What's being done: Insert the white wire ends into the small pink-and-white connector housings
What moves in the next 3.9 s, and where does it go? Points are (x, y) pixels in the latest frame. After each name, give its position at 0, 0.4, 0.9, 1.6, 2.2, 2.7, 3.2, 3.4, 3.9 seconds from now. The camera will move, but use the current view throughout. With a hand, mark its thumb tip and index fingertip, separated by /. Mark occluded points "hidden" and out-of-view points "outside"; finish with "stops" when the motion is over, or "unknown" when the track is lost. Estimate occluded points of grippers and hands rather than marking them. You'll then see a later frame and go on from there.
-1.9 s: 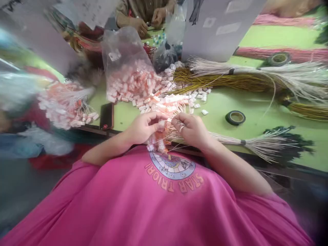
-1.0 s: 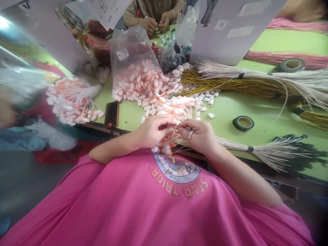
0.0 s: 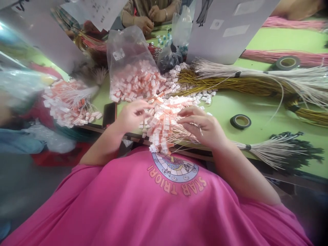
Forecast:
pink-and-white connector housing: hidden hidden (162, 129) (170, 125) (169, 128) hidden hidden hidden hidden
pink-and-white connector housing: hidden hidden hidden hidden hidden (142, 103) (149, 111) (156, 120) (169, 121)
left hand: (151, 114)/(153, 110) (144, 109)/(146, 106) (164, 126)/(165, 128) (171, 129)/(175, 124) (172, 130)/(176, 128) (142, 105)/(143, 102) (153, 117)/(148, 111) (158, 126)/(157, 120) (168, 124)/(171, 117)
right hand: (183, 125)/(177, 126) (180, 127)/(181, 127) (178, 128)/(177, 130) (178, 129)/(179, 133) (180, 131)/(178, 135) (182, 130)/(179, 126) (180, 127)/(179, 127) (178, 128)/(177, 126) (180, 130)/(172, 125)

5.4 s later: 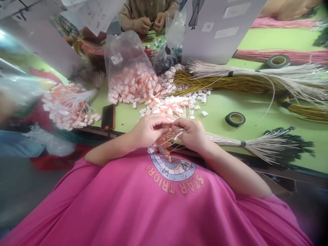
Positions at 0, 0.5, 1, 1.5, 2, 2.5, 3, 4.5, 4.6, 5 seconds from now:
pink-and-white connector housing: hidden (133, 105) (134, 104) (156, 122) (164, 126) (164, 127) (168, 128) hidden hidden hidden
left hand: (168, 128)/(171, 127) (161, 127)/(164, 124) (137, 105)/(136, 103) (158, 126)/(161, 113) (166, 130)/(167, 122) (166, 129)/(167, 122) (170, 132)/(172, 127) (140, 100)/(141, 100) (142, 101)/(142, 101) (164, 120)/(165, 115)
right hand: (173, 129)/(171, 131) (177, 129)/(171, 129) (180, 127)/(180, 128) (176, 127)/(175, 129) (176, 127)/(175, 129) (179, 128)/(175, 129) (171, 131)/(172, 131) (179, 127)/(177, 127) (180, 128)/(177, 127) (176, 128)/(175, 129)

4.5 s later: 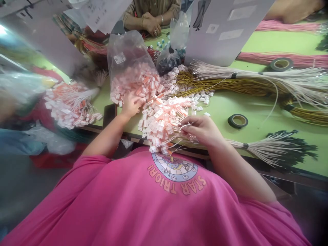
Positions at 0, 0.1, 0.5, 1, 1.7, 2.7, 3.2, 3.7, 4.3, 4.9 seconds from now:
pink-and-white connector housing: hidden hidden (165, 116) (168, 124) (171, 126) hidden hidden hidden hidden hidden
pink-and-white connector housing: hidden hidden hidden hidden hidden hidden (139, 107) (156, 120) (168, 128) (168, 125)
left hand: (143, 100)/(143, 100) (145, 101)/(145, 101) (168, 121)/(169, 116) (171, 126)/(172, 120) (170, 128)/(172, 123) (148, 111)/(150, 108) (139, 108)/(138, 105) (156, 119)/(157, 122) (170, 132)/(173, 125) (171, 127)/(173, 122)
right hand: (182, 128)/(180, 128) (183, 129)/(180, 128) (180, 128)/(178, 130) (181, 127)/(177, 130) (181, 128)/(178, 133) (187, 131)/(183, 132) (185, 133)/(183, 133) (182, 137)/(180, 134) (181, 136)/(177, 136) (181, 127)/(178, 130)

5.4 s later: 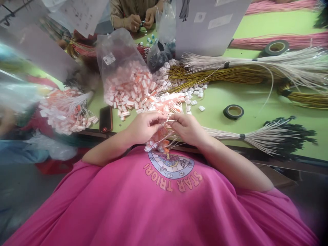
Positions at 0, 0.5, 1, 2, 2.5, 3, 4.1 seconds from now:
left hand: (162, 125)/(166, 121) (163, 124)/(165, 118) (163, 125)/(169, 122) (163, 125)/(170, 125) (165, 125)/(171, 125) (160, 125)/(165, 122) (149, 126)/(151, 126)

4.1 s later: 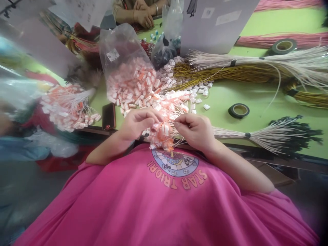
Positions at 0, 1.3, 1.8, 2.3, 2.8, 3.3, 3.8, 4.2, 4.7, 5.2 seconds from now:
bundle of white wires: (220, 132) (220, 132) (224, 132) (229, 133) (222, 133) (226, 133) (226, 132) (226, 132) (227, 133) (222, 131)
pink-and-white connector housing: (156, 125) (166, 121) hidden hidden hidden hidden hidden hidden hidden hidden
pink-and-white connector housing: hidden hidden hidden (133, 103) (169, 121) (172, 120) (174, 121) (175, 123) hidden hidden
left hand: (158, 123)/(159, 124) (167, 125)/(171, 119) (150, 114)/(152, 108) (134, 106)/(133, 105) (169, 125)/(171, 117) (169, 122)/(175, 116) (169, 123)/(175, 117) (172, 124)/(178, 121) (170, 126)/(176, 124) (130, 114)/(132, 111)
right hand: (176, 123)/(174, 127) (172, 121)/(171, 126) (181, 124)/(176, 120) (188, 127)/(183, 127) (177, 125)/(175, 125) (183, 124)/(181, 128) (182, 124)/(181, 129) (180, 124)/(179, 128) (185, 129)/(180, 129) (186, 147)/(181, 150)

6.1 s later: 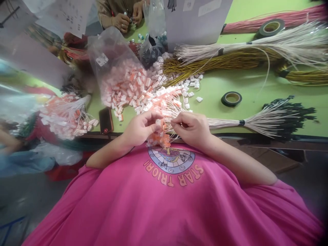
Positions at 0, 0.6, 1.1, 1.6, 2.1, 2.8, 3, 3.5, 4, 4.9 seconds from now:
pink-and-white connector housing: hidden hidden hidden hidden (124, 116) (159, 124) (159, 124) (161, 124) (165, 126) hidden
left hand: (161, 126)/(163, 119) (161, 124)/(162, 119) (165, 126)/(165, 122) (133, 114)/(134, 110) (127, 116)/(125, 114) (163, 127)/(164, 119) (164, 127)/(165, 119) (163, 128)/(167, 120) (164, 128)/(169, 125) (161, 125)/(164, 117)

